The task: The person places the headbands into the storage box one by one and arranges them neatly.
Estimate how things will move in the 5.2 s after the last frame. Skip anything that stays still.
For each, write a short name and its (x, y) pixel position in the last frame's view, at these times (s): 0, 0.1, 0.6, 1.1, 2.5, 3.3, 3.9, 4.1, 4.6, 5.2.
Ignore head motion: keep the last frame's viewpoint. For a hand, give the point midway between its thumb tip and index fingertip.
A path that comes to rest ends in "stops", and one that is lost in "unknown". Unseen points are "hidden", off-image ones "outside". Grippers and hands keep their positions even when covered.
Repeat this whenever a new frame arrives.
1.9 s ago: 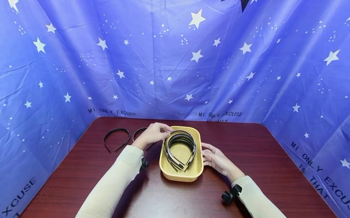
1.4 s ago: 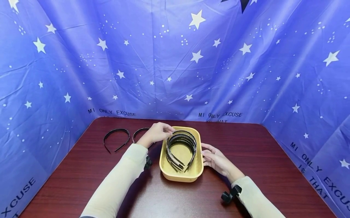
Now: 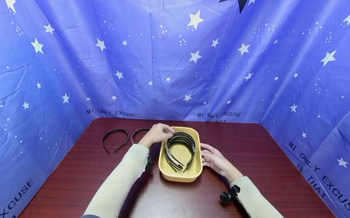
left hand: (175, 135) (175, 135) (175, 135) (174, 134) (142, 125) (136, 129) (137, 132) (137, 132) stops

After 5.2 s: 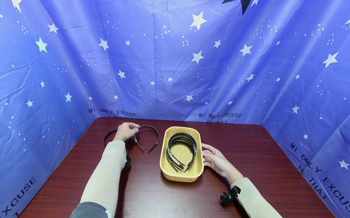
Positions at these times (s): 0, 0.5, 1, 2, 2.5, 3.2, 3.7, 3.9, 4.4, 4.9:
black headband with pale side decorations: (147, 137) (147, 138) (148, 136) (150, 134) (155, 133) (166, 137) (172, 139) (175, 140) (181, 144) (182, 146)
left hand: (140, 129) (141, 128) (142, 126) (143, 123) (148, 122) (159, 124) (164, 127) (167, 128) (172, 133) (174, 135)

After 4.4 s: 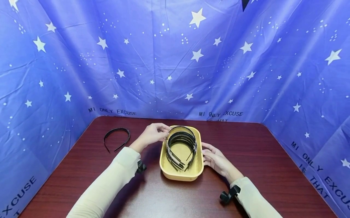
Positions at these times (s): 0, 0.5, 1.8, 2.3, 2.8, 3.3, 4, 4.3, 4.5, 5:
left hand: (172, 132) (174, 134) (174, 136) (174, 136) (171, 134) (163, 130) (146, 127) (136, 124) (130, 123) (119, 124)

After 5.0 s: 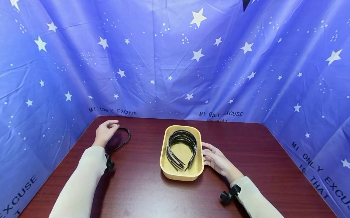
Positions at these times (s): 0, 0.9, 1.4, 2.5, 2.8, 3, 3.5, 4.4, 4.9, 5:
plain black toothed headband: (118, 139) (118, 139) (118, 138) (120, 139) (121, 139) (122, 139) (125, 138) (128, 137) (131, 136) (132, 135)
left hand: (119, 123) (109, 130) (108, 131) (110, 133) (112, 133) (113, 133) (115, 132) (120, 130) (124, 128) (125, 128)

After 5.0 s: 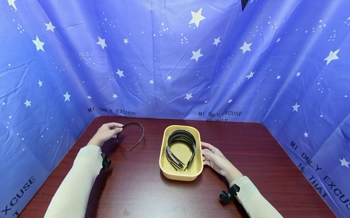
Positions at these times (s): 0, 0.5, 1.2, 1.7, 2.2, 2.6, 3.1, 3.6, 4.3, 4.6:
plain black toothed headband: (131, 136) (136, 135) (142, 134) (148, 133) (157, 134) (160, 136) (170, 140) (178, 143) (181, 145) (182, 145)
left hand: (124, 128) (129, 126) (134, 124) (140, 123) (147, 126) (152, 127) (161, 131) (168, 135) (171, 136) (172, 137)

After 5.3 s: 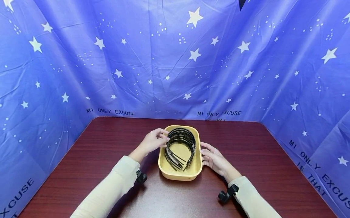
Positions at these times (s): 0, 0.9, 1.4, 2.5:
left hand: (171, 137) (171, 138) (172, 138) (161, 139)

